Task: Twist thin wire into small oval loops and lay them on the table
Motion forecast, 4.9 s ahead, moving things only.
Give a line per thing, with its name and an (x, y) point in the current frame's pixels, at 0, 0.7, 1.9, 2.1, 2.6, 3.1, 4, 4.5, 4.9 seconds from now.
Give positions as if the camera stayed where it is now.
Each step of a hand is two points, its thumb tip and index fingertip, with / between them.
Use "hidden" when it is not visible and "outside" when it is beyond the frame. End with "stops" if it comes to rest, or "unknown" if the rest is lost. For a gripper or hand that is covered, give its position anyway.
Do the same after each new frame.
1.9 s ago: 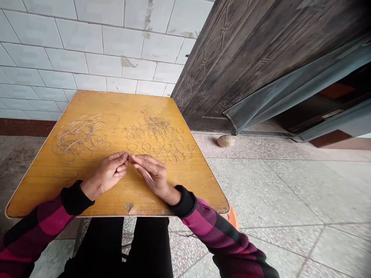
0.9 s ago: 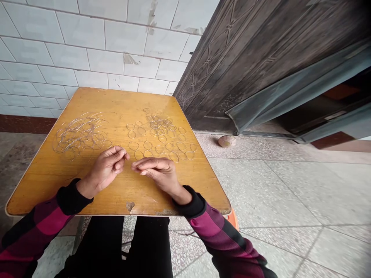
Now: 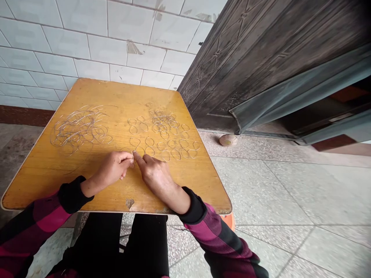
thin silver wire piece: (133, 159) (133, 163) (134, 164) (134, 163) (134, 169) (135, 169) (135, 153) stops
left hand: (132, 159)/(130, 169) (128, 163)/(125, 171) (128, 163)/(132, 168) (128, 162)/(129, 167) (131, 170)/(130, 175) (132, 171)/(131, 177) (132, 155)/(130, 160) stops

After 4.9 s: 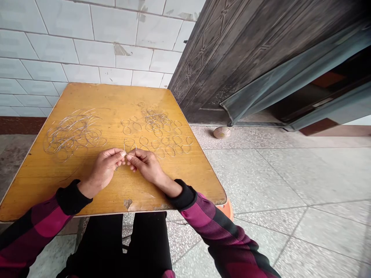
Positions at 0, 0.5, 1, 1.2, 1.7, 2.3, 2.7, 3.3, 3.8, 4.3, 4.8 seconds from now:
right hand: (126, 157)/(127, 163) (124, 159)/(122, 161) (122, 158)/(123, 156) (124, 155)/(123, 157) (136, 150)/(131, 150) (132, 151)/(128, 150) (131, 154)/(128, 155) (129, 156)/(129, 157) (128, 156)/(129, 161) (126, 156)/(128, 164) (129, 152)/(130, 157)

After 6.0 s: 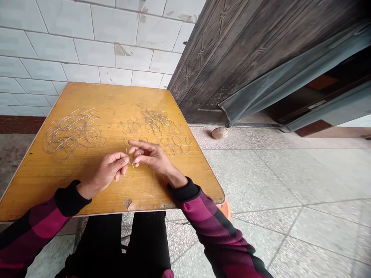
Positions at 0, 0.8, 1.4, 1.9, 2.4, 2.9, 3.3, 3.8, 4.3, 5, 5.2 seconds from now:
thin silver wire piece: (131, 162) (132, 165) (132, 165) (132, 164) (133, 162) (127, 156) (131, 156) (129, 158) (128, 153) stops
left hand: (130, 157)/(127, 168) (132, 160)/(130, 169) (132, 160)/(129, 168) (132, 159)/(130, 166) (131, 159)/(129, 165) (125, 154)/(126, 157) (117, 154)/(117, 132) (117, 154)/(122, 154) stops
right hand: (135, 160)/(129, 142) (135, 160)/(128, 151) (134, 159)/(126, 150) (136, 157)/(125, 147) (137, 155)/(126, 145) (129, 155)/(128, 156) (131, 155)/(132, 158) (130, 157)/(130, 158) (125, 160)/(128, 162) (125, 157)/(127, 155) (125, 157)/(127, 155)

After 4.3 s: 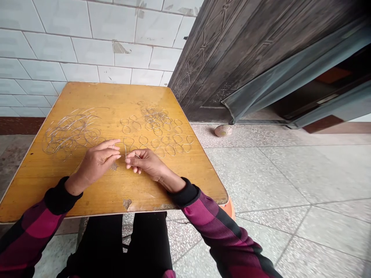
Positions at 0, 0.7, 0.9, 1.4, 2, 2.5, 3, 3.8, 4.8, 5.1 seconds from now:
thin silver wire piece: (126, 153) (124, 151) (124, 152) (124, 152) (125, 150) (126, 148) (162, 138) (183, 176) (176, 174) (176, 174)
left hand: (117, 154)/(121, 155) (117, 154)/(120, 157) (118, 154)/(120, 157) (118, 154)/(121, 157) (118, 153)/(122, 154) (114, 151)/(118, 148) (115, 152)/(118, 147) (115, 154)/(119, 151) (72, 131)/(76, 126) (70, 161)/(70, 163)
right hand: (124, 160)/(127, 162) (124, 157)/(126, 155) (123, 157)/(126, 155) (123, 156)/(125, 155) (125, 156)/(126, 153) (126, 155)/(127, 151) (160, 145)/(159, 138) (191, 180)/(187, 175) (154, 204)/(151, 188) (138, 212)/(133, 206)

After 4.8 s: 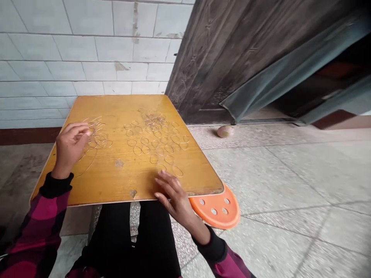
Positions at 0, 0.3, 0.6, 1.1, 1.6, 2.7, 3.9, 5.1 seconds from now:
thin silver wire piece: hidden hidden hidden (79, 125) (80, 116) (105, 142) (134, 149) (132, 154)
left hand: (89, 134)/(91, 131) (85, 160)/(84, 162) (101, 150)/(98, 151) (75, 123)/(77, 126) (74, 113)/(76, 115) (105, 132)/(104, 134) (130, 145)/(128, 146) (132, 149)/(131, 154)
right hand: (156, 193)/(153, 179) (143, 199)/(138, 193) (143, 199)/(137, 193) (145, 197)/(139, 192) (147, 193)/(139, 187) (107, 141)/(108, 147) (140, 146)/(139, 149) (136, 153)/(134, 152)

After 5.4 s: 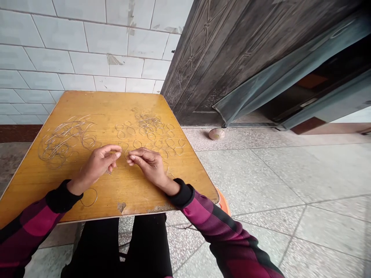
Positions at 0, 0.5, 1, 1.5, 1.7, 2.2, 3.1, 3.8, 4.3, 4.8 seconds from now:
thin silver wire piece: (125, 156) (125, 159) (125, 162) (128, 172) (128, 173) (124, 160) (125, 165) (126, 170) stops
left hand: (120, 154)/(121, 153) (129, 162)/(131, 163) (123, 156)/(123, 158) (120, 156)/(119, 155) (118, 155)/(117, 154) (122, 155)/(122, 161) (120, 167)/(121, 174) (122, 171)/(125, 175) (119, 171)/(121, 178) (119, 171)/(119, 178)
right hand: (131, 157)/(128, 156) (129, 158)/(126, 157) (129, 165)/(123, 158) (128, 169)/(119, 166) (127, 173)/(118, 168) (132, 161)/(125, 160) (132, 169)/(126, 168) (132, 173)/(130, 177) (129, 173)/(129, 178) (130, 172)/(127, 176)

